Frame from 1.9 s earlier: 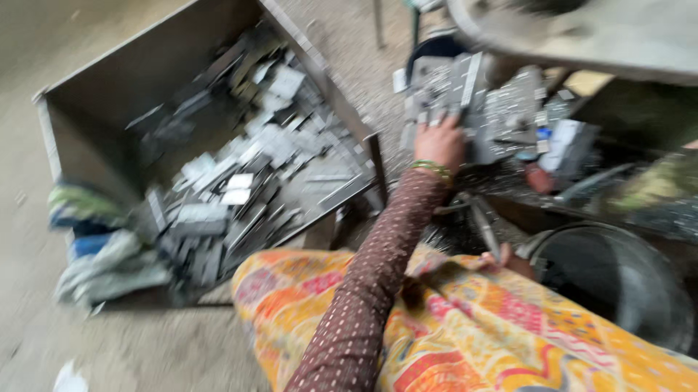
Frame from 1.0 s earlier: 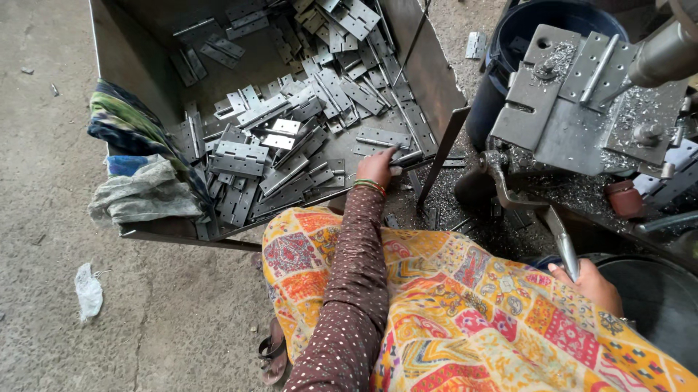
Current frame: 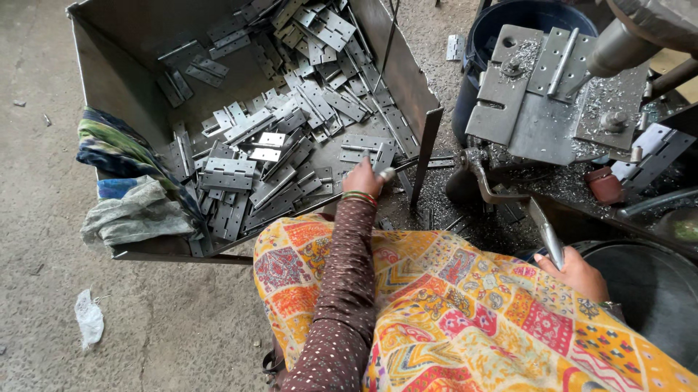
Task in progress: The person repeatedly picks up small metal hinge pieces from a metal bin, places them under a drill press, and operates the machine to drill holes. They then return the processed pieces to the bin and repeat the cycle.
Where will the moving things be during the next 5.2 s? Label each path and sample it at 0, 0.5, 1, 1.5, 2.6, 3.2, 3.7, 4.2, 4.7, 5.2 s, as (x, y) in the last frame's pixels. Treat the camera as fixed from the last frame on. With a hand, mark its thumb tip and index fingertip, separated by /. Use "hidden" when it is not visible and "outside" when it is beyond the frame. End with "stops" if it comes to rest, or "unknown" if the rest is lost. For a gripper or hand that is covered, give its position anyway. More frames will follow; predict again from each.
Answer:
drill press feed lever: (546, 233) (548, 232) (548, 233) (549, 234) (530, 235) (534, 231) stops
steel hinge: (382, 158) (386, 160) (388, 161) (380, 153) (410, 130) (502, 120) (488, 112) (499, 111) (495, 109) (539, 121)
left hand: (387, 176)/(367, 164) (386, 174)/(370, 156) (386, 179)/(372, 157) (378, 172)/(365, 156) (427, 157)/(398, 130) (481, 158)/(493, 129) (486, 144)/(471, 119) (496, 170)/(482, 120) (508, 166)/(478, 128) (542, 160)/(526, 129)

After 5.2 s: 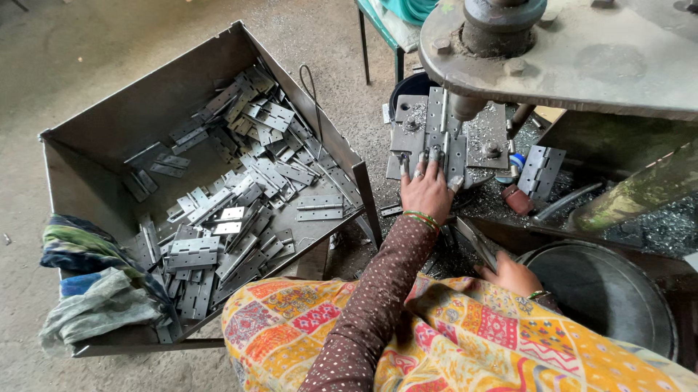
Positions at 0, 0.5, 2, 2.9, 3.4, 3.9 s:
steel hinge: (445, 156) (446, 148) (448, 125) (443, 118) (447, 160) (440, 143)
left hand: (454, 185)/(438, 163) (447, 183)/(438, 168) (441, 165)/(440, 162) (434, 146)/(435, 146) (440, 194)/(441, 184) (454, 165)/(450, 157)
right hand: (480, 269)/(500, 264) (478, 276)/(495, 277) (479, 266)/(501, 264) (470, 276)/(486, 274) (475, 263)/(499, 260) (477, 263)/(497, 262)

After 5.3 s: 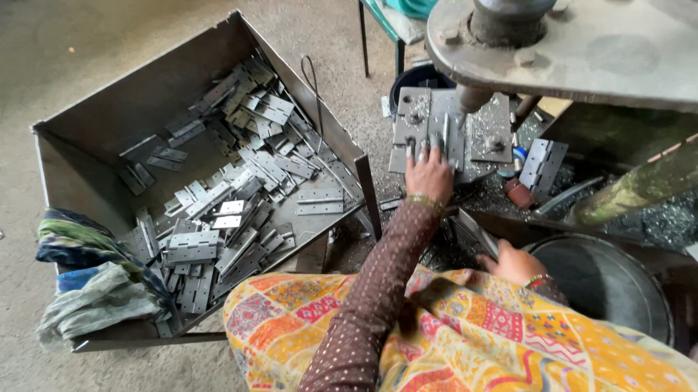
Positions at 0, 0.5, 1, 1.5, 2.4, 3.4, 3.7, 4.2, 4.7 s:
steel hinge: (445, 139) (445, 136) (449, 116) (450, 119) (449, 103) stops
steel hinge: (321, 201) (321, 201) (321, 201) (321, 201) (321, 201) (331, 194) (299, 187) (428, 167) (454, 155)
left hand: (443, 170)/(439, 162) (443, 171)/(438, 164) (444, 157)/(442, 150) (445, 165)/(442, 156) (406, 168)/(400, 154) (314, 187)/(304, 181) (290, 181)/(281, 178) (405, 172)/(397, 163) (452, 193)/(443, 165)

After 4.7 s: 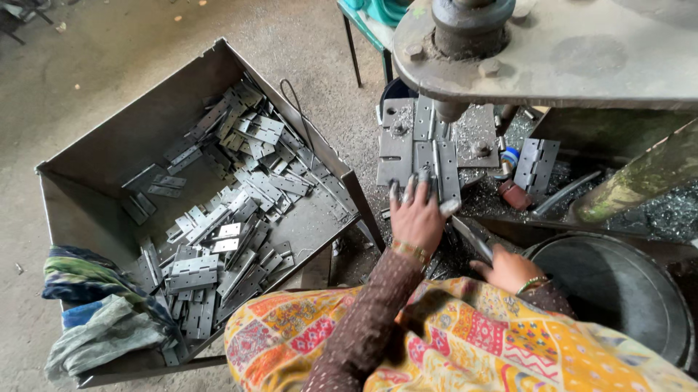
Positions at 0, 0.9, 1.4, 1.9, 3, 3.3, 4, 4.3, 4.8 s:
steel hinge: (437, 169) (433, 159) (433, 148) (429, 143) (431, 116) (429, 119) (429, 160) (406, 156) (428, 157)
left hand: (439, 207)/(427, 179) (434, 187)/(425, 181) (430, 177)/(425, 167) (428, 178)/(423, 171) (423, 148)/(422, 148) (426, 147)/(424, 145) (437, 176)/(431, 173) (428, 182)/(410, 156) (441, 189)/(424, 170)
right hand: (474, 267)/(498, 262) (477, 267)/(498, 262) (471, 274)/(493, 271) (467, 279)/(483, 278) (472, 273)/(491, 269) (472, 274)/(493, 273) (472, 272)/(490, 272) (472, 268)/(494, 267) (473, 271)/(497, 260)

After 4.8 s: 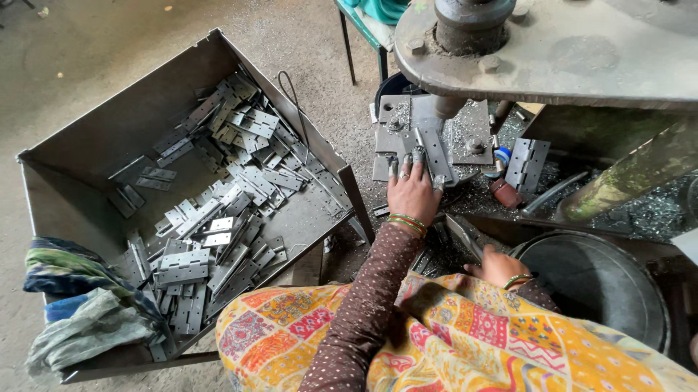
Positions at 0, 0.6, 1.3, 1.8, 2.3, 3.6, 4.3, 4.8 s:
drill press feed lever: (466, 240) (467, 236) (466, 250) (465, 255) (470, 244) (496, 236) (507, 239) (489, 243)
steel hinge: (426, 155) (432, 161) (433, 153) (431, 146) (434, 131) hidden hidden (431, 113)
steel hinge: (219, 232) (219, 232) (219, 232) (219, 232) (219, 232) (219, 232) (226, 236) (260, 217)
left hand: (440, 187)/(422, 168) (442, 193)/(427, 184) (435, 188)/(426, 184) (431, 170)/(425, 162) (432, 170)/(428, 165) (316, 202)/(308, 194) (280, 228)/(260, 214) (278, 215)/(280, 204)
right hand: (467, 269)/(491, 258) (469, 264)/(491, 255) (464, 274)/(480, 274) (468, 276)/(483, 278) (470, 268)/(489, 265) (481, 261)/(495, 271) (497, 260)/(507, 268) (485, 264)/(504, 268)

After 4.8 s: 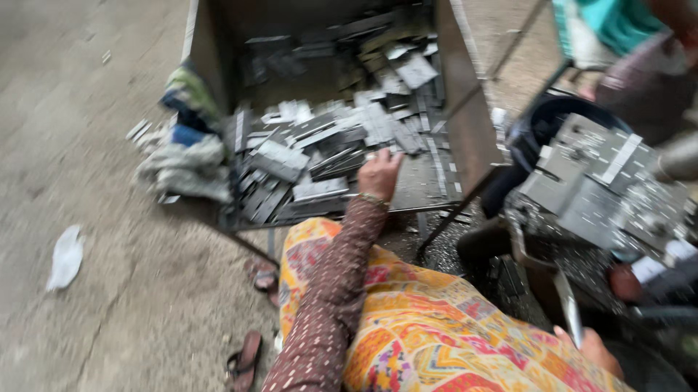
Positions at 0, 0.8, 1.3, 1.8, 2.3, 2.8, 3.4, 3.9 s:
drill press feed lever: (568, 308) (554, 298) (556, 294) (540, 301) (549, 290) (539, 305) (542, 302) (554, 294)
steel hinge: (381, 155) (611, 205) (605, 200) (604, 201) (611, 174) (606, 189) (628, 170) (629, 159)
left hand: (389, 162)/(398, 153) (580, 242)/(595, 219) (578, 227)/(569, 212) (574, 228)/(567, 214) (574, 215)/(568, 207) (571, 222)/(565, 213) (580, 202)/(578, 198) (582, 192)/(576, 193)
right hand: (552, 325)/(568, 340) (540, 323)/(563, 335) (546, 318)/(570, 324) (530, 320)/(547, 327) (533, 316)/(545, 321) (533, 325)/(549, 325) (535, 319)/(543, 329) (542, 319)/(563, 328)

